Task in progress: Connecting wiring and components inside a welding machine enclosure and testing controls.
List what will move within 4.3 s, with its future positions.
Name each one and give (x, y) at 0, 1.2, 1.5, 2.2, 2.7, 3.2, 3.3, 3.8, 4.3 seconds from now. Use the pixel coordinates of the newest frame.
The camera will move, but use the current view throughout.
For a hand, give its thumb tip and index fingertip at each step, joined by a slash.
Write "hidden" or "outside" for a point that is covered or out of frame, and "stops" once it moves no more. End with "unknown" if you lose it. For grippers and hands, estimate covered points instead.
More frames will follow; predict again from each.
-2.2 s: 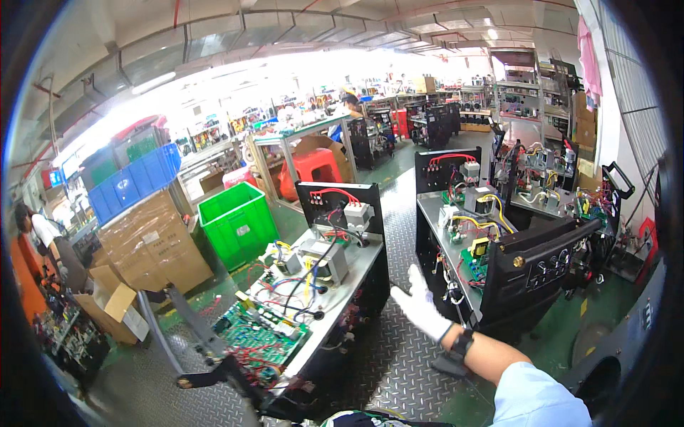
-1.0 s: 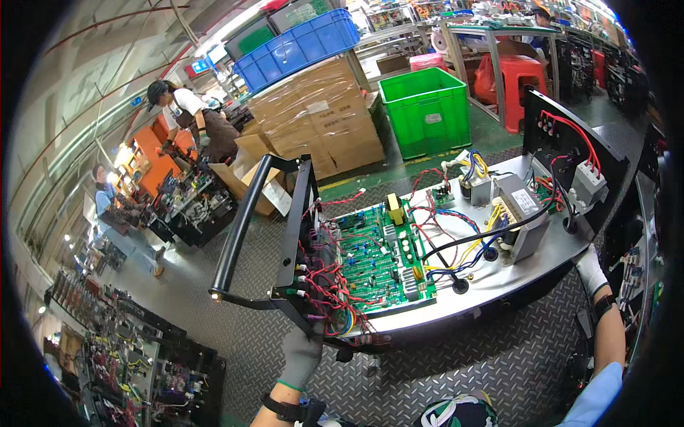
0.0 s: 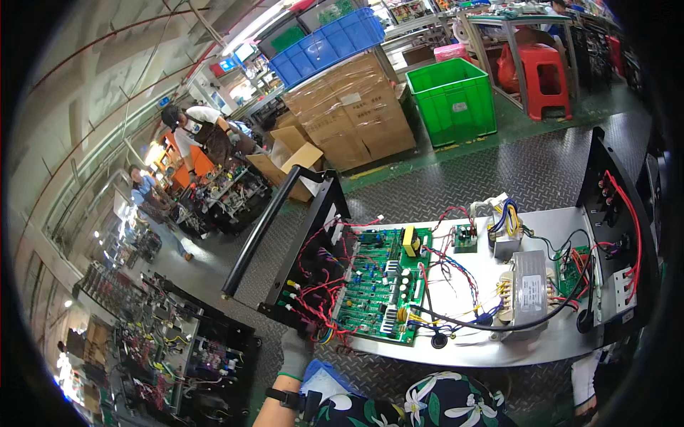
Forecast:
red twisted wires with white connectors: (318, 301) (339, 265) (335, 281) (339, 274) (330, 269) (322, 248) (336, 244) stops
left hand: (315, 327)/(307, 320) (360, 235)/(362, 229) (354, 271)/(351, 260) (341, 269)/(345, 262) (336, 255)/(337, 255) (345, 232)/(347, 230) (345, 232)/(346, 231) (337, 236)/(336, 236) (341, 236)/(340, 235)
right hand: (578, 316)/(577, 312) outside/(382, 421) (363, 371)/(357, 351) (359, 300)/(361, 295) (345, 412)/(346, 409) (349, 418)/(358, 418) (343, 422)/(352, 422) (344, 418)/(355, 417) (344, 420)/(355, 416)

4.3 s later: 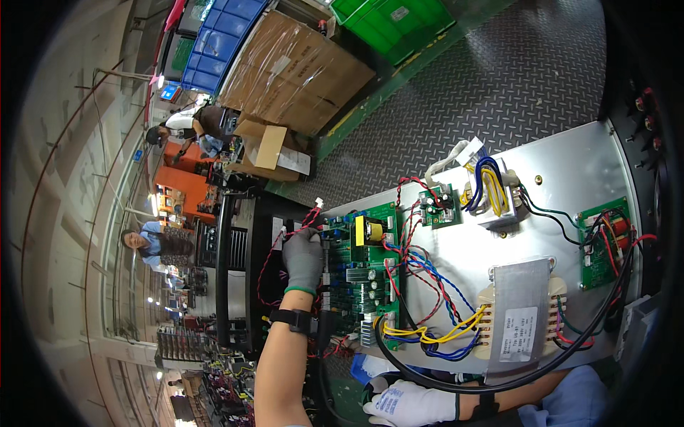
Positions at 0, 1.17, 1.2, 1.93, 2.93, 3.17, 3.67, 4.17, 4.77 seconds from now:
red twisted wires with white connectors: (311, 240) (304, 251) (301, 254) (315, 269) (317, 269) (314, 271) (323, 251) (323, 272) (311, 283)
left hand: (317, 234)/(317, 232) (295, 235)/(291, 232) (296, 238)/(292, 235) (323, 248)/(321, 245) (324, 255)/(316, 255) (320, 251)/(315, 251) (330, 230)/(329, 221) (326, 259)/(321, 256) (321, 259)/(315, 260)
right hand: (370, 421)/(379, 416) (375, 414)/(383, 407) (374, 415)/(383, 407) (378, 416)/(387, 410) (376, 415)/(382, 408) (378, 417)/(383, 410) (378, 420)/(389, 414) (381, 414)/(390, 408) (378, 406)/(382, 399)

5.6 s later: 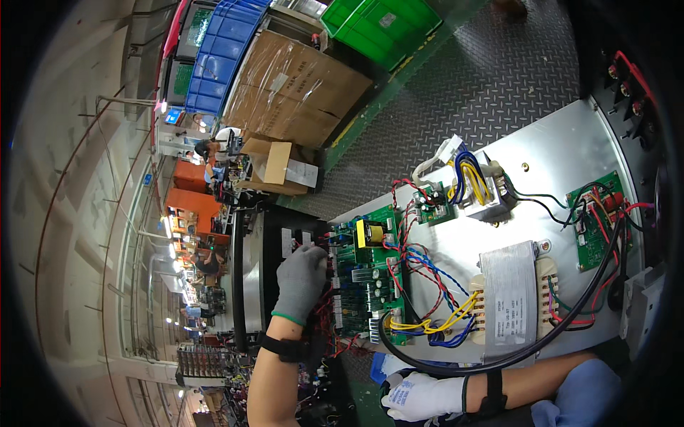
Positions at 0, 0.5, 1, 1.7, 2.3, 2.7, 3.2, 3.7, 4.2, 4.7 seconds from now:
red twisted wires with white connectors: (325, 283) (327, 285) (328, 287) (318, 324) (310, 333) (331, 322) (324, 325) (335, 319) (322, 334) (336, 354)
right hand: (391, 416)/(398, 407) (396, 404)/(405, 402) (392, 404)/(399, 396) (402, 401)/(408, 392) (402, 394)/(406, 383) (405, 392)/(404, 379) (403, 393)/(406, 380) (400, 392)/(410, 383) (391, 389)/(396, 380) (376, 393)/(370, 374)

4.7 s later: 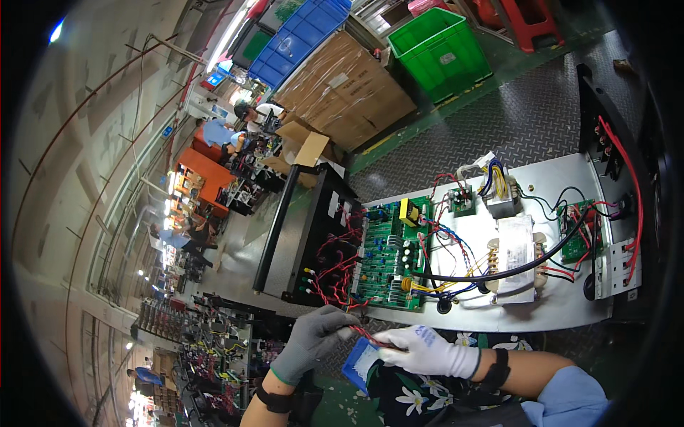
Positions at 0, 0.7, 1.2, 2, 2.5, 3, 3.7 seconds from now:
red twisted wires with white connectors: (348, 312) (350, 255) (340, 267) (332, 276) (327, 262) (329, 288) (329, 288)
bunch of white cable ties: hidden hidden hidden hidden hidden (354, 373) (409, 383)
left hand: (356, 337)/(362, 322) (374, 260)/(373, 253) (348, 244)/(345, 244) (344, 251)/(343, 249) (358, 251)/(355, 249) (323, 379)/(323, 375) (410, 394)/(409, 393)
right hand: (381, 351)/(377, 334) (437, 335)/(433, 321) (446, 338)/(436, 326) (448, 333)/(441, 314) (441, 339)/(440, 330) (492, 313)/(481, 307) (475, 304)/(472, 300)

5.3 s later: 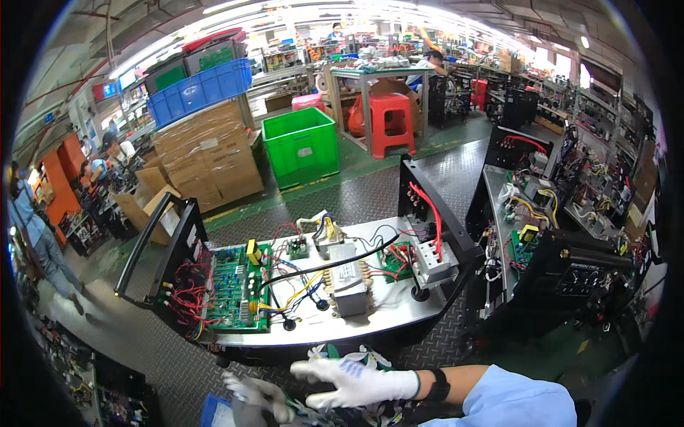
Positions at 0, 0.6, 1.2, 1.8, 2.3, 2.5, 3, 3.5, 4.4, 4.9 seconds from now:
thick black cable: (333, 264) (333, 264) (342, 271) (339, 264) (335, 272) (336, 248) (333, 245) (338, 261) stops
bunch of white cable ties: (256, 397) (278, 379) (354, 362) (367, 291) (352, 277) (373, 302) hidden hidden hidden hidden
left hand: (267, 387)/(283, 390) (295, 381)/(303, 369) (360, 364)/(365, 355) (368, 284)/(365, 269) (361, 278)/(357, 254) (372, 307)/(376, 285) (393, 266)/(398, 266) (400, 260)/(396, 257) (406, 258)/(406, 263) (405, 252)/(407, 262)
right hand: (307, 403)/(296, 381) (381, 351)/(370, 344) (391, 237)/(391, 231) (373, 244)/(376, 250) (382, 262)/(379, 255) (382, 260)/(380, 250) (405, 239)/(397, 240) (383, 231)/(375, 234) (404, 239)/(399, 239) (398, 236)/(396, 235)

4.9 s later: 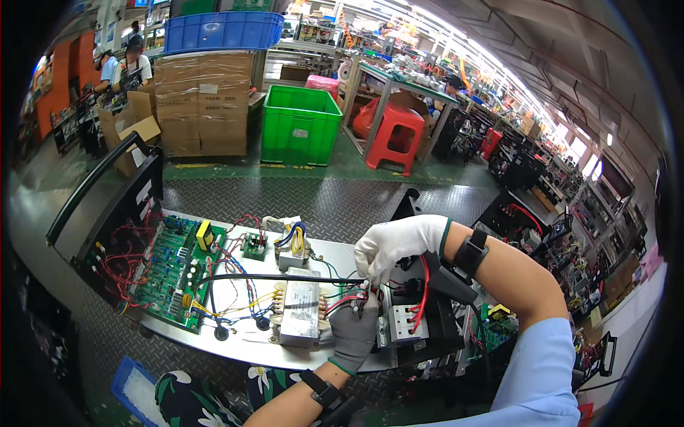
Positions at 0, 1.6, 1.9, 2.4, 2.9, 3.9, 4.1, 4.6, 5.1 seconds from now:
white cable tie: (367, 290) (354, 283) (358, 277) (353, 270) (351, 266) (354, 261) (356, 257) (358, 254) (369, 245)
left hand: (372, 296)/(370, 304) (357, 286)/(361, 297) (358, 313)/(359, 324) (337, 287)/(335, 272) (322, 285)/(328, 270) (339, 279)/(338, 264) (323, 286)/(328, 268) (318, 286)/(345, 255) (325, 273)/(334, 261)
right hand: (372, 280)/(369, 276) (367, 279)/(362, 277) (363, 267)/(358, 268) (362, 260)/(356, 262) (363, 257)/(357, 260) (370, 248)/(368, 252) (374, 240)/(371, 243) (358, 237)/(356, 241) (393, 259)/(389, 249)

